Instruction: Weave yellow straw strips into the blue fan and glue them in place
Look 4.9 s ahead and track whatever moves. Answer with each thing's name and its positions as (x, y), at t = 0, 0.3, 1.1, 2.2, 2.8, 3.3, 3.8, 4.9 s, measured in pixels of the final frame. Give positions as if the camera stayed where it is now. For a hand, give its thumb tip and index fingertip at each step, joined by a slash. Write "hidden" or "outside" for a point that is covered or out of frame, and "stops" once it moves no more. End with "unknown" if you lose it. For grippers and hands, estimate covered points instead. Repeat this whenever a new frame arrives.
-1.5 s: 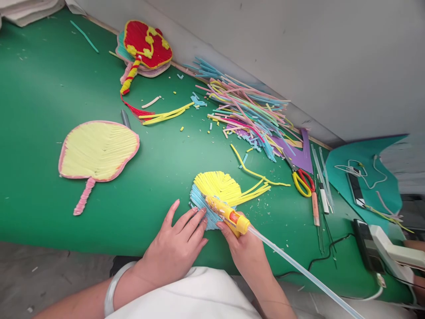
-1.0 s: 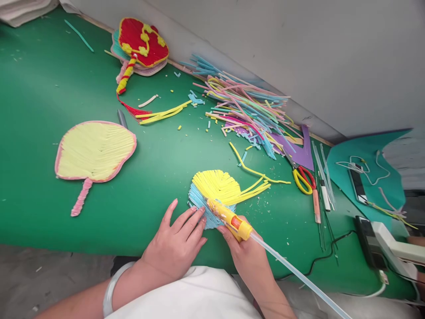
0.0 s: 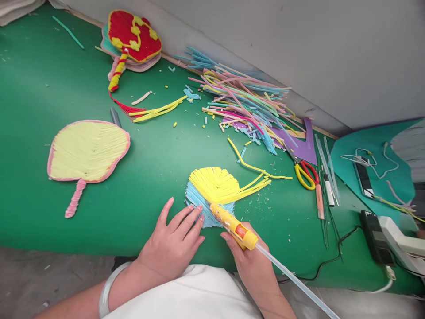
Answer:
yellow hot glue gun: (238, 229) (240, 233) (244, 239) (252, 238) (257, 236) (262, 234) (266, 233) (304, 220)
right hand: (224, 231)/(228, 236) (226, 232)/(229, 238) (230, 239)/(232, 243) (237, 237)/(241, 242) (242, 236)/(244, 238) (246, 233)/(248, 237) (250, 232)/(250, 234) (286, 217)/(276, 222)

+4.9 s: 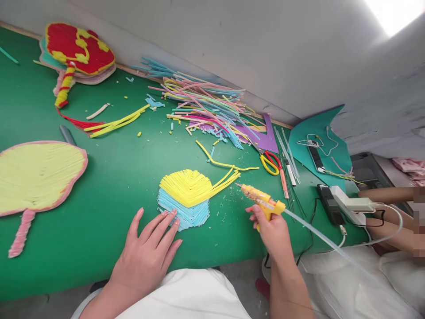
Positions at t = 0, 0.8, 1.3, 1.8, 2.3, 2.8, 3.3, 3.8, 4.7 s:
yellow hot glue gun: (266, 204) (274, 177) stops
bent yellow pipe cleaner strip: (222, 165) (222, 165) (220, 164) (195, 214) (197, 218) (198, 217) (198, 215) (198, 209) (199, 203)
left hand: (179, 237)/(182, 223) (181, 237)/(183, 223) (179, 238)/(181, 222) (180, 241)/(179, 219) (186, 243)/(175, 208) (186, 240)/(177, 207) (187, 238)/(179, 207) (187, 238)/(186, 209) (188, 237)/(188, 211)
right hand: (253, 204)/(249, 211) (280, 171)/(278, 175) (216, 161)/(215, 164) (189, 210)/(185, 211) (190, 218)/(186, 219) (191, 216)/(187, 217) (192, 215)/(188, 215) (208, 204)/(206, 205) (219, 196)/(219, 198)

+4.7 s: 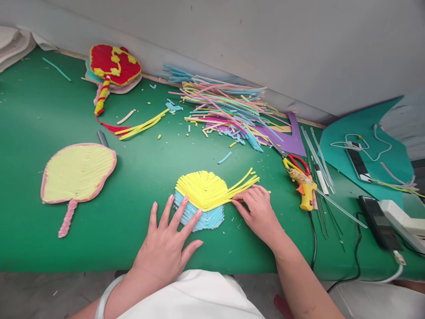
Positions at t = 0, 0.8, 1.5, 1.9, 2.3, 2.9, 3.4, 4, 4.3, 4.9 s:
left hand: (201, 239)/(202, 212) (203, 241)/(201, 211) (208, 240)/(210, 214) (207, 240)/(209, 212) stops
right hand: (235, 200)/(234, 202) (233, 199)/(233, 201) (232, 200)/(232, 201) (233, 200)/(232, 201) (233, 199)/(233, 200) (233, 199)/(232, 200) (235, 197)/(234, 196) (225, 202)/(221, 202) (224, 203)/(221, 202) (205, 208)/(201, 205)

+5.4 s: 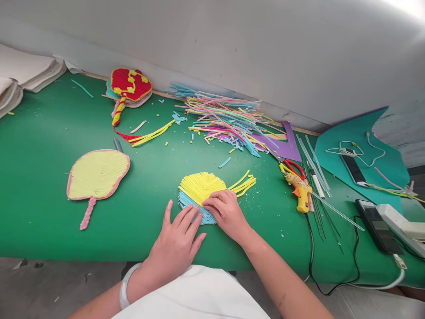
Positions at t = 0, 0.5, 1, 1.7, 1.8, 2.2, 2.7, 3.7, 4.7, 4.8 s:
left hand: (203, 231)/(204, 215) (193, 220)/(194, 205) (196, 217)/(192, 197) (197, 216)/(192, 195) (198, 217)/(192, 195) (206, 225)/(200, 197) (205, 223)/(202, 197) (210, 226)/(209, 198) unknown
right hand: (206, 204)/(203, 204) (205, 205)/(203, 205) (206, 204)/(203, 205) (206, 205)/(203, 206) (206, 205)/(203, 206) (206, 205)/(203, 206) (206, 205)/(205, 199) (236, 187)/(230, 182) (223, 196)/(222, 184) (226, 193)/(225, 183)

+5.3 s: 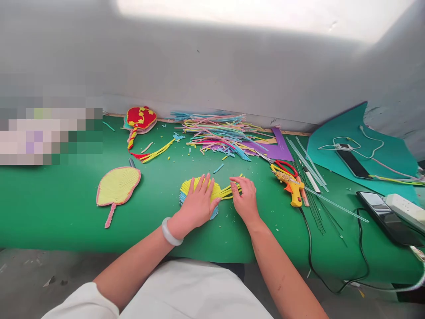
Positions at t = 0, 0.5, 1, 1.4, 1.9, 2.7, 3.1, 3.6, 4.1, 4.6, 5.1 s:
blue and yellow woven fan: (200, 198) (200, 198) (200, 198) (200, 198) (200, 198) (199, 198) (200, 198) (201, 188) (196, 180) (196, 172) (204, 165)
left hand: (218, 199)/(213, 181) (220, 193)/(218, 178) (199, 189)/(199, 171) (196, 202)/(198, 185) (186, 167)/(186, 153) (190, 182)/(189, 182) (192, 181)/(189, 182) (196, 179)/(196, 180) (193, 170)/(194, 170) (187, 163)/(192, 161) (191, 171)/(193, 165)
right hand: (232, 183)/(229, 180) (233, 183)/(230, 180) (223, 188)/(222, 177) (191, 208)/(197, 186) (226, 163)/(226, 148) (213, 185)/(213, 182) (213, 182)/(216, 184) (217, 173)/(220, 175) (231, 166)/(228, 174) (215, 172)/(211, 176) (217, 172)/(216, 170)

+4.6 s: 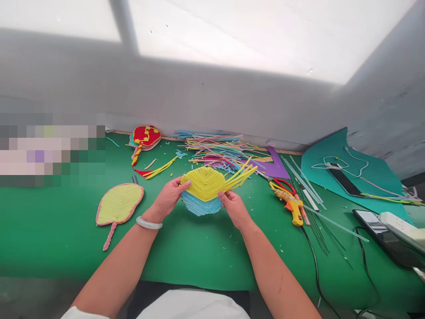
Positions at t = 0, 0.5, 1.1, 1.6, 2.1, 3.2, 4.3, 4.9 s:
blue and yellow woven fan: (203, 191) (210, 184) (206, 198) (206, 198) (206, 198) (208, 197) stops
left hand: (194, 181)/(197, 179) (197, 189)/(199, 182) (191, 192)/(190, 192) (190, 190)/(189, 194) (190, 190)/(189, 194) (193, 191)/(195, 185) (199, 189)/(202, 189) (199, 189)/(201, 190)
right hand: (220, 190)/(215, 194) (222, 190)/(220, 188) (222, 206)/(219, 204) (220, 205)/(218, 207) (219, 205)/(217, 207) (226, 197)/(219, 190) (221, 191)/(217, 192) (220, 192)/(217, 192)

